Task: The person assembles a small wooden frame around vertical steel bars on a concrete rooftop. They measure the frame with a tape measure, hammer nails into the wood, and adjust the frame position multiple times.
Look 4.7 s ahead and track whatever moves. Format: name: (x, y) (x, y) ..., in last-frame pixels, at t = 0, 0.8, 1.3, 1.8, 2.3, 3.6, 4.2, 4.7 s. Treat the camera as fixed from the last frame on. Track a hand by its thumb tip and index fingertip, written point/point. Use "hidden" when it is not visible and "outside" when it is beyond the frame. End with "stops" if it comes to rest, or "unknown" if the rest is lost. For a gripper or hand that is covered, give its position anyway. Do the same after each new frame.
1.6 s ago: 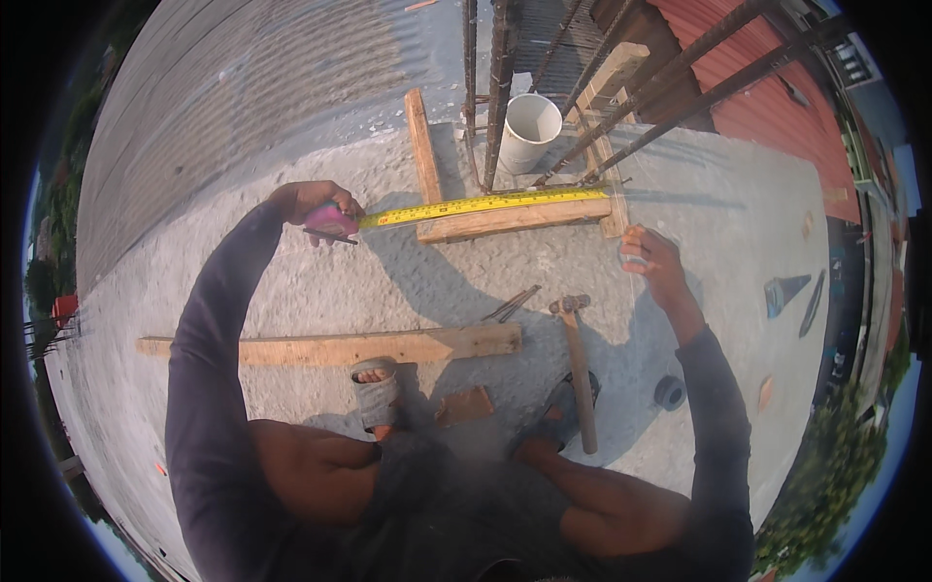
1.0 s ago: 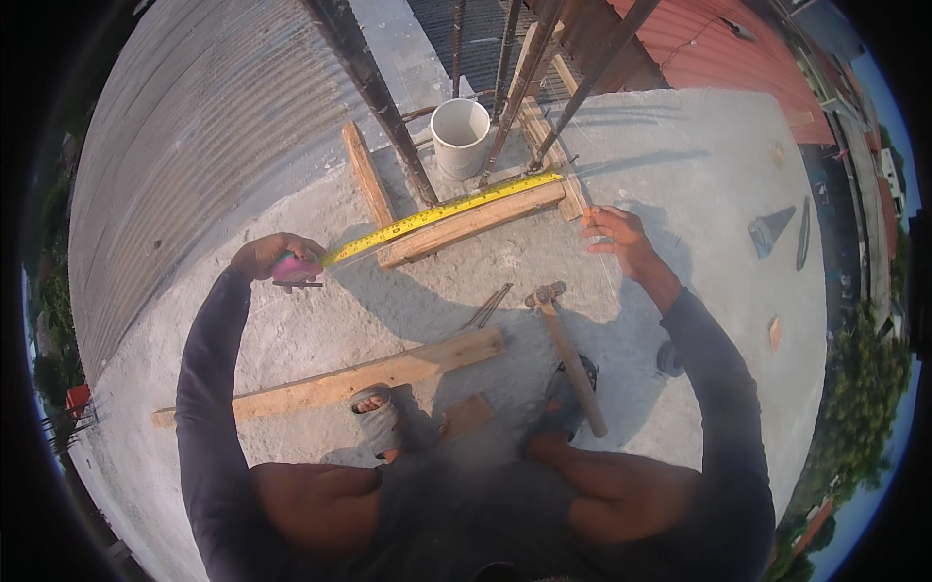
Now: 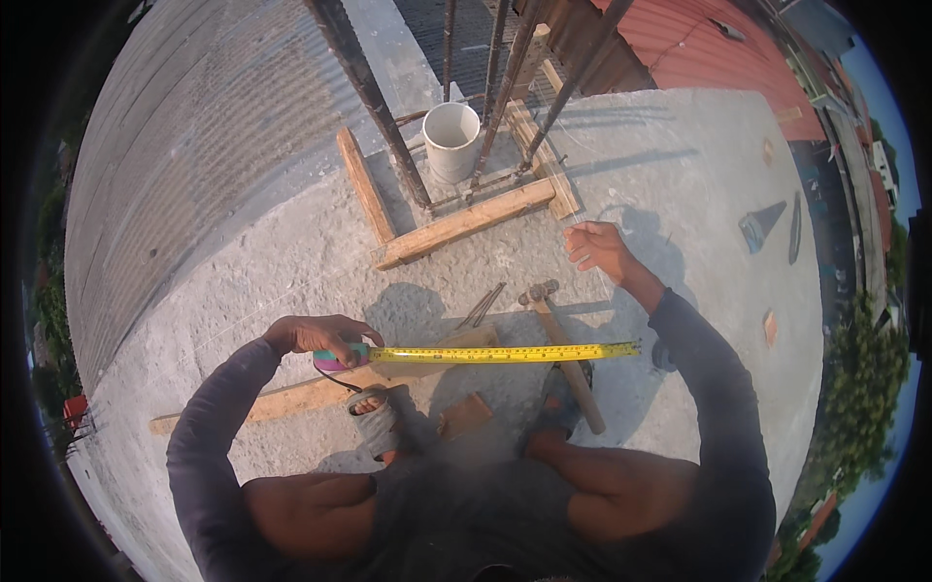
pink and teal tape measure: (341, 356) (400, 399) (433, 420) stops
left hand: (353, 369)/(381, 348) (462, 429)/(466, 407) (387, 187)/(361, 190) (397, 200)/(370, 192) (398, 201)/(368, 193) (401, 201)/(363, 179) (398, 196)/(364, 181) (400, 196)/(363, 188)
right hand: (572, 229)/(564, 234) (536, 285)/(541, 278) (509, 292)/(513, 275) (524, 298)/(528, 282) (524, 298)/(527, 282) (517, 290)/(518, 276) (501, 304)/(495, 302) (507, 308)/(503, 309)

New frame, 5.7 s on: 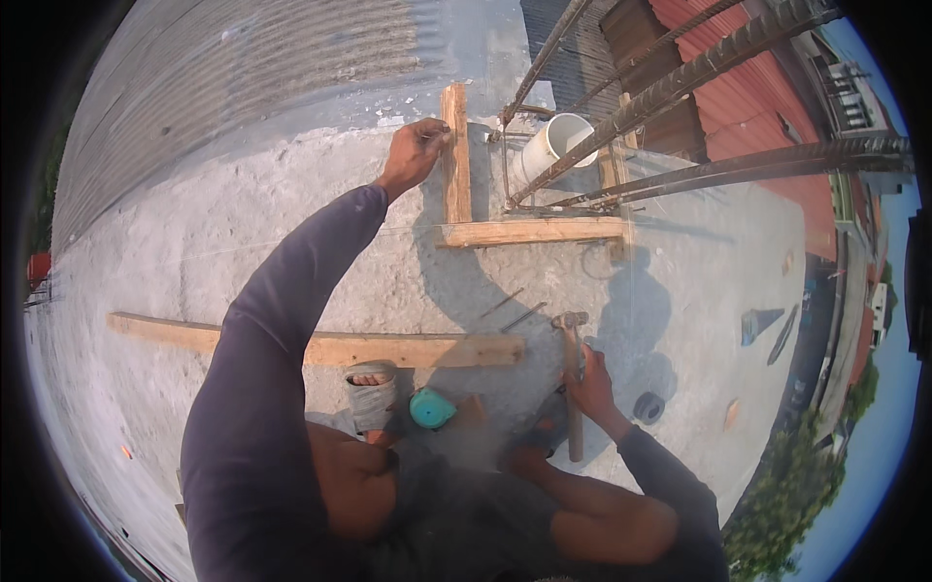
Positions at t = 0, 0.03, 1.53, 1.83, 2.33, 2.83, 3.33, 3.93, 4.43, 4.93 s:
wooden-handled hammer: (574, 378) (575, 380) (488, 181) (486, 177) (481, 198) (494, 197) (492, 193) (484, 179) (475, 191) (476, 193)
left hand: (446, 136)/(444, 128) (447, 136)/(445, 128) (446, 142)/(449, 134) (447, 142)/(447, 134) (444, 143)/(444, 135) (465, 107)/(439, 72) (464, 115)/(447, 80) stops
right hand: (560, 371)/(580, 343) (560, 374)/(581, 347) (474, 212)/(511, 163) (476, 212)/(512, 169) (471, 218)/(498, 184) (485, 231)/(517, 189) (484, 223)/(511, 188) (472, 211)/(503, 171) stops

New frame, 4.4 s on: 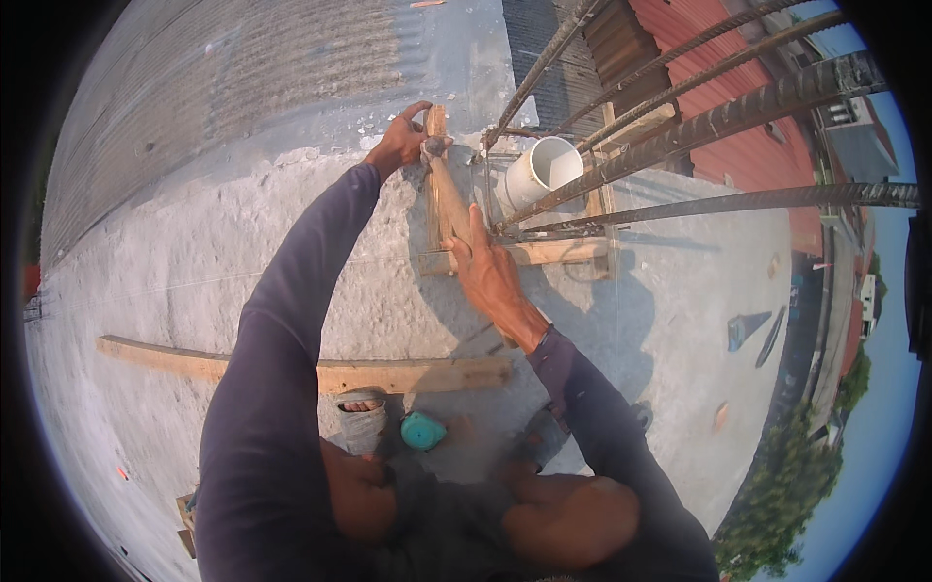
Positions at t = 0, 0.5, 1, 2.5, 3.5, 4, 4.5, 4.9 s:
wooden-handled hammer: (459, 226) (460, 229) (460, 230) (497, 356) (486, 350) (478, 256) (462, 223) (462, 231)
right hand: (453, 251)/(479, 211) (455, 249)/(483, 208) (456, 259)/(479, 219) (499, 388)/(513, 346) (489, 383)/(502, 341) (475, 296)/(501, 249) (456, 249)/(479, 204) (455, 257)/(478, 215)

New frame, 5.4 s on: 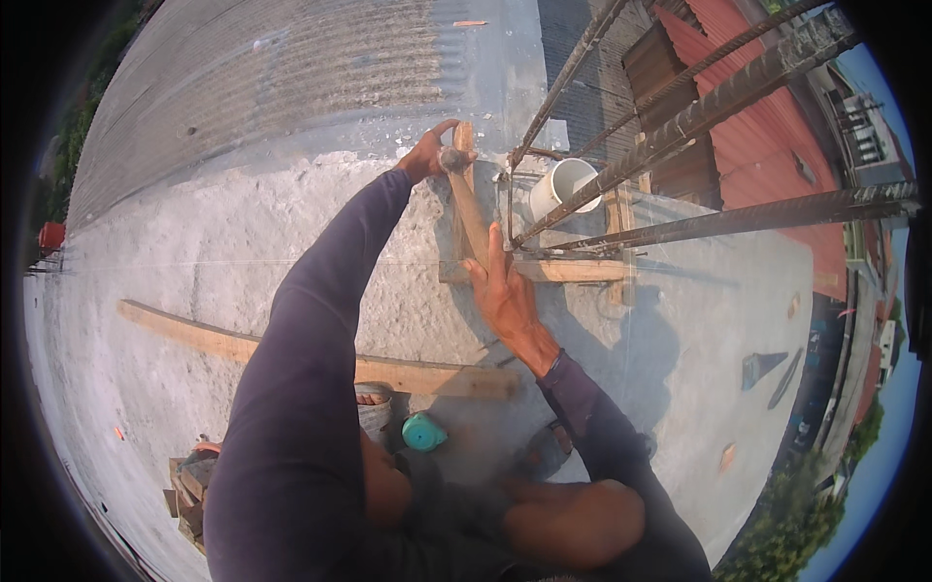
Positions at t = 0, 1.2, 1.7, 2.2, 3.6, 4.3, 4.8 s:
wooden-handled hammer: (478, 239) (566, 393) (555, 399) (542, 375) (497, 303) (488, 303) (495, 299)
long steel nail: hidden (510, 334) (470, 291) (450, 241) hidden hidden hidden
left hand: (477, 157)/(459, 124) (497, 344)/(487, 334) (468, 305)/(470, 288) (444, 240)/(448, 235) (433, 238)/(460, 225) (449, 244)/(470, 231) (451, 241)/(472, 225)
right hand: (470, 265)/(496, 220) (556, 413)/(577, 389) (545, 419)/(563, 394) (532, 399)/(553, 368) (497, 336)/(518, 297) (491, 335)/(510, 296) (494, 332)/(516, 289)

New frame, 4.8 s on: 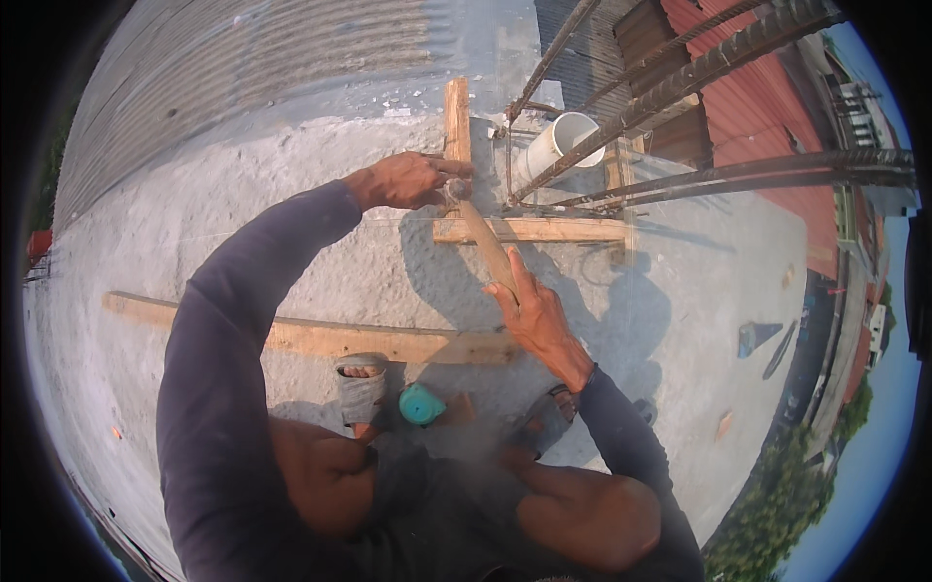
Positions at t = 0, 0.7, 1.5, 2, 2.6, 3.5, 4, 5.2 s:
pink and teal tape measure: (421, 404) (421, 404) (421, 404) (421, 404) (421, 404) (421, 404) (421, 404) (516, 351)
wooden-handled hammer: (494, 259) (492, 265) (501, 267) (502, 266) (549, 344) (570, 368) (575, 371) (578, 362)
left hand: (444, 200)/(466, 183) (437, 203)/(468, 183) (437, 201)/(468, 185) (440, 203)/(467, 185) (430, 124)/(425, 87) (459, 138)/(442, 99) (420, 383)/(437, 372) (499, 369)/(508, 323)
right hand: (493, 294)/(515, 248) (490, 296)/(512, 255) (491, 299)/(514, 256) (492, 293)/(514, 252) (527, 370)/(550, 341) (547, 381)/(568, 354) (552, 376)/(573, 360) (540, 328)/(512, 326)

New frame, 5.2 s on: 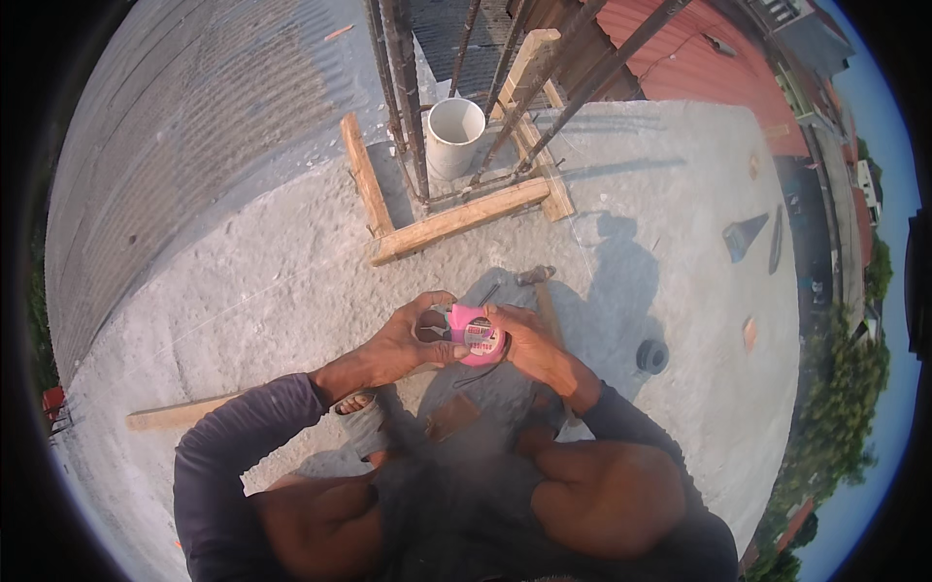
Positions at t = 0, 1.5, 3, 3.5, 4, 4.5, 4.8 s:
pink and teal tape measure: (476, 335) (512, 381) (503, 371) (507, 349) (542, 347) (533, 333) (554, 340)
left hand: (461, 356)/(457, 311) (451, 238)/(474, 198) (369, 138)/(341, 120) (359, 143)/(339, 123) (337, 154)/(324, 150) (524, 314)/(523, 312) (537, 351)/(547, 316)
right hand: (492, 306)/(470, 314) (519, 375)/(492, 364) (512, 358)/(484, 356) (514, 336)/(487, 332) (566, 309)/(519, 323) (572, 302)/(550, 288) (567, 291)/(527, 316)

